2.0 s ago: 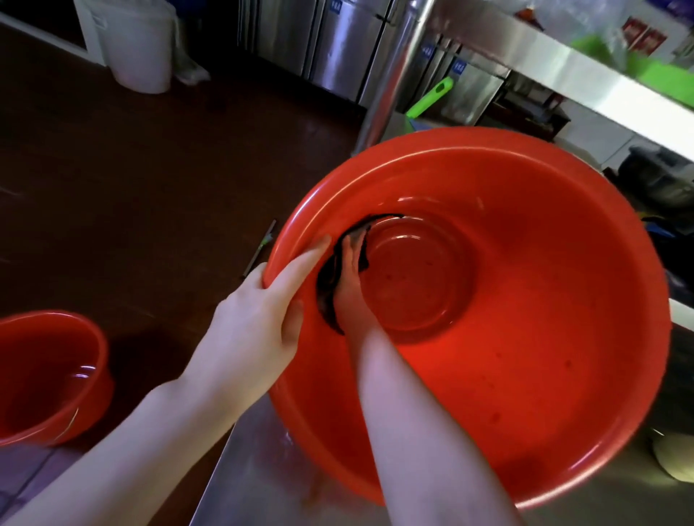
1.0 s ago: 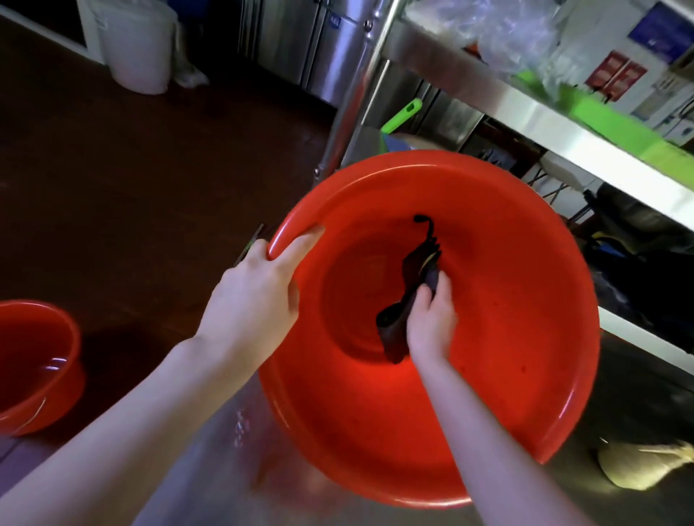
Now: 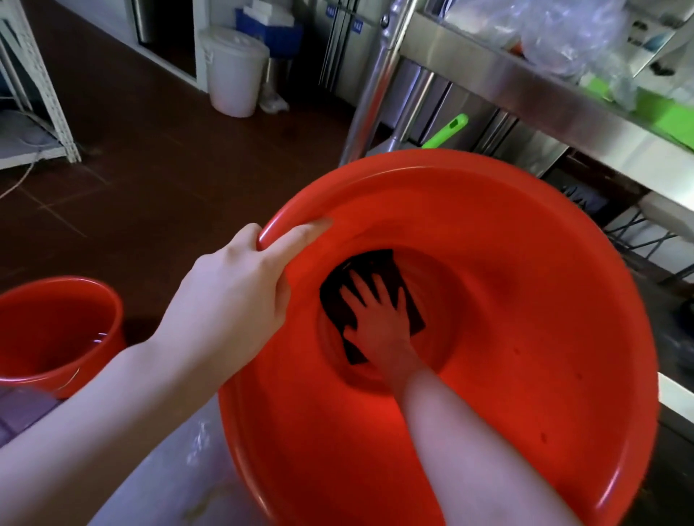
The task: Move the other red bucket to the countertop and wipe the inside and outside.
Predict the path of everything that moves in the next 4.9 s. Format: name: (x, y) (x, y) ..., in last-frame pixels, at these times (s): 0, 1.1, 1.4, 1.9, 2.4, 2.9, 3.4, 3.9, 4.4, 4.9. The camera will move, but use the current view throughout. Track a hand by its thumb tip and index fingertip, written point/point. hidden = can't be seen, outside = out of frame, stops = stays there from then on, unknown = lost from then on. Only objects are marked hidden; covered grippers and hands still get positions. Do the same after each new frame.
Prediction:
red plastic bucket: (438, 347) (426, 347) (421, 336) (424, 343) (434, 348) (443, 368) (448, 368) (445, 365) (444, 376) (457, 369)
dark gray cleaning cloth: (369, 302) (377, 292) (385, 291) (355, 309) (421, 309) (339, 365) (436, 373) (343, 369) (464, 332) (369, 306)
left hand: (285, 270)/(325, 206) (263, 272)/(297, 207) (264, 272)/(295, 206) (269, 276)/(296, 209) (275, 293)/(309, 225) (279, 316)/(321, 248) (284, 324)/(328, 252) (282, 322)/(325, 250) (283, 332)/(313, 256) (277, 338)/(315, 267)
right hand: (345, 329)/(341, 284) (358, 308)/(368, 266) (356, 305)/(363, 268) (335, 339)/(326, 300) (429, 344)/(411, 306) (325, 366)/(320, 345) (413, 385)/(414, 379) (333, 381)/(325, 358) (438, 342)/(445, 311) (352, 317)/(336, 286)

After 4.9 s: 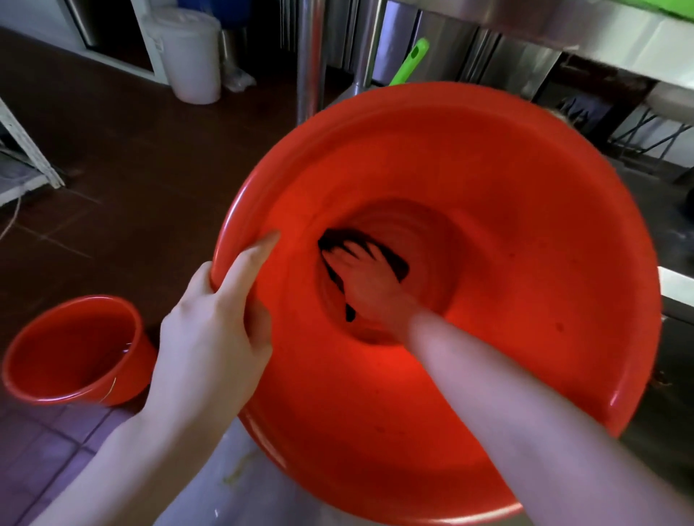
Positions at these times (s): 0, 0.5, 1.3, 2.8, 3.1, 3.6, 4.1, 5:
red plastic bucket: (436, 302) (440, 306) (433, 305) (275, 341) (155, 365) (170, 472) (162, 474) outside
dark gray cleaning cloth: (360, 264) (368, 255) (412, 245) outside outside (124, 376) (138, 412) (335, 441)
left hand: (256, 307)/(274, 230) (255, 306)/(269, 228) (252, 306)/(263, 232) (321, 402)/(401, 347) (203, 342)/(235, 232) (37, 370)/(35, 261) (60, 235)/(85, 169) outside
right hand: (345, 277)/(324, 250) (347, 260)/(334, 234) (418, 278)/(404, 230) outside/(554, 523) (575, 494)/(545, 473) (41, 356)/(109, 268) (49, 393)/(116, 301) (300, 394)/(347, 337)

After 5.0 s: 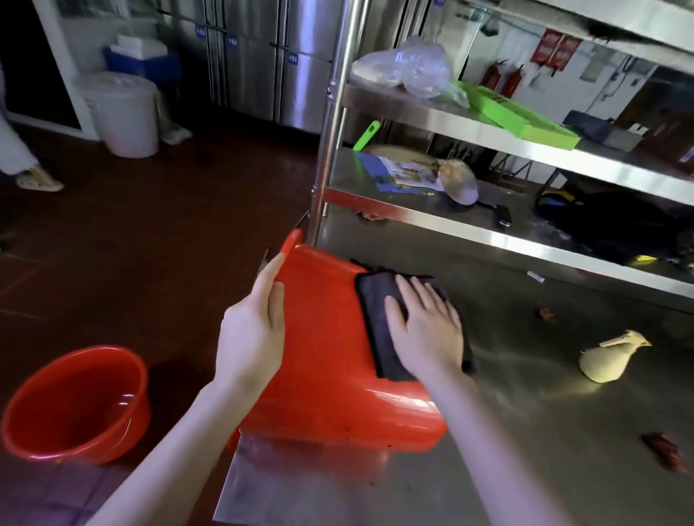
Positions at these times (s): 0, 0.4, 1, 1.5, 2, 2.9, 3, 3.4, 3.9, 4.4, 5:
red plastic bucket: (347, 349) (355, 351) (351, 352) (343, 360) (354, 332) (342, 345) (345, 348) (381, 312) (389, 310) (384, 315) (353, 328)
dark gray cleaning cloth: (410, 323) (343, 306) (358, 293) (368, 338) (335, 307) (335, 326) (338, 337) (446, 317) (425, 299) (365, 294) (424, 307)
left hand: (278, 285)/(283, 251) (270, 301)/(276, 265) (255, 346)/(258, 302) (285, 245)/(279, 230) (269, 299)/(271, 264) (277, 266)/(280, 232) (291, 238)/(288, 220) (341, 317)/(340, 273) (327, 297)/(332, 260) (311, 317)/(310, 275) (285, 277)/(283, 244)
right hand: (393, 303)/(402, 279) (310, 287)/(323, 256) (329, 268)/(334, 250) (343, 331)/(351, 289) (292, 299)/(302, 261) (293, 325)/(300, 279) (301, 352)/(303, 303) (426, 293)/(442, 271) (408, 274)/(419, 256) (323, 279)/(329, 247) (406, 284)/(419, 271)

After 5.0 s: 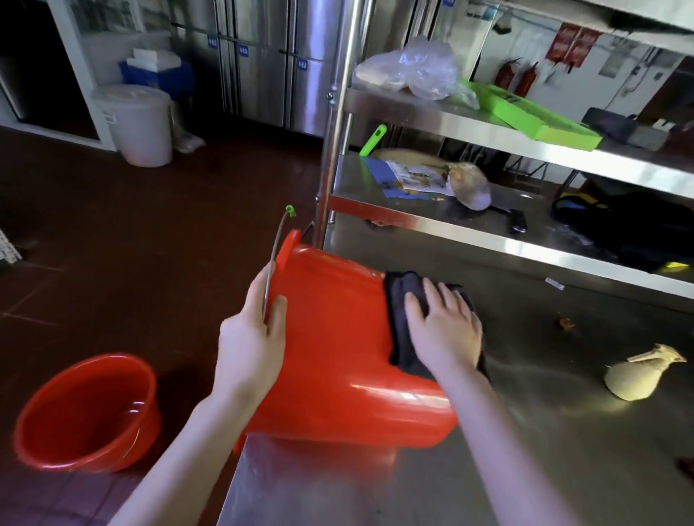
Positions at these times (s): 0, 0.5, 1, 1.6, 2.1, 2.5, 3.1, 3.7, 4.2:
red plastic bucket: (352, 349) (354, 352) (344, 365) (342, 377) (351, 358) (354, 366) (339, 367) (347, 342) (340, 353)
dark gray cleaning cloth: (432, 323) (344, 316) (346, 304) (392, 363) (321, 330) (414, 309) (315, 379) (319, 310) (406, 304)
left hand: (279, 294)/(277, 259) (271, 311)/(270, 272) (254, 358)/(252, 314) (268, 302)/(272, 230) (257, 367)/(258, 290) (251, 426)/(251, 347) (274, 282)/(252, 230) (258, 344)/(258, 287) (258, 383)/(253, 328)
right hand: (412, 298)/(426, 284) (310, 308)/(318, 272) (308, 283)/(318, 257) (359, 359)/(372, 311) (269, 328)/(280, 283) (417, 288)/(416, 288) (263, 406)/(266, 345) (278, 298)/(292, 267) (389, 269)/(393, 277)

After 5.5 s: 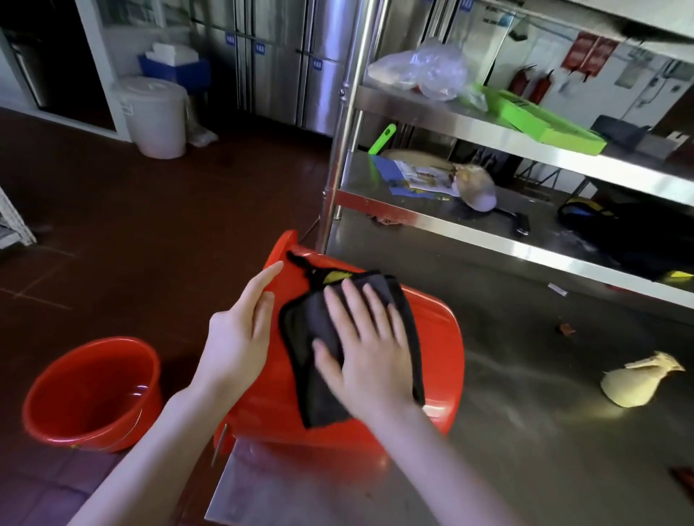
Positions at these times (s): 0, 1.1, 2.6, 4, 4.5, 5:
red plastic bucket: (345, 352) (327, 359) (346, 363) (341, 332) (318, 321) (295, 321)
dark gray cleaning cloth: (347, 345) (331, 278) (342, 326) (407, 373) (395, 458) (388, 422)
left hand: (266, 293)/(284, 262) (258, 314)/(272, 273) (253, 320)/(256, 282) (274, 266)/(278, 243) (281, 254)/(262, 232) (309, 344)/(307, 299)
right hand: (320, 339)/(333, 291) (307, 247)/(311, 245) (305, 318)/(314, 278) (380, 405)/(403, 358) (394, 435)/(392, 395) (378, 283)/(399, 253)

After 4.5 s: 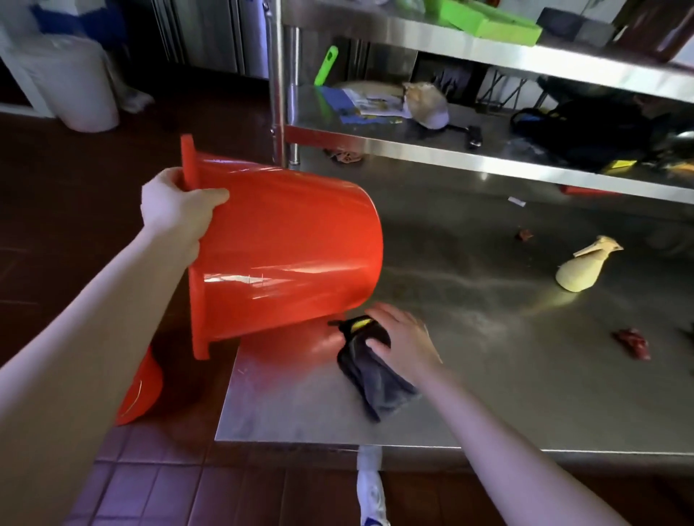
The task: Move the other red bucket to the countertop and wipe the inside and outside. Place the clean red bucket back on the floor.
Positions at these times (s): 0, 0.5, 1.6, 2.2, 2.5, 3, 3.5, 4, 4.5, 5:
red plastic bucket: (280, 247) (249, 238) (120, 251) (94, 280) (122, 301) (187, 330) (207, 326) (201, 308) (201, 305) (209, 294)
dark gray cleaning cloth: (380, 367) (369, 339) (369, 339) (369, 339) (369, 339) hidden hidden hidden hidden hidden
left hand: (228, 185)/(204, 166) (268, 260)/(257, 216) (17, 329)/outside (7, 326)/outside (51, 339)/(37, 320) (144, 358)/(134, 345) (173, 345)/(158, 334) (169, 333)/(157, 319) (186, 356)/(180, 336) (200, 337)/(196, 321)
right hand: (371, 340)/(365, 309) (319, 185)/(339, 159) (217, 221)/(220, 184) (173, 255)/(177, 240) (191, 291)/(196, 280) (237, 325)/(245, 303) (250, 325)/(251, 313) (237, 306)/(243, 295) (228, 336)/(221, 331) (241, 327)/(231, 314)

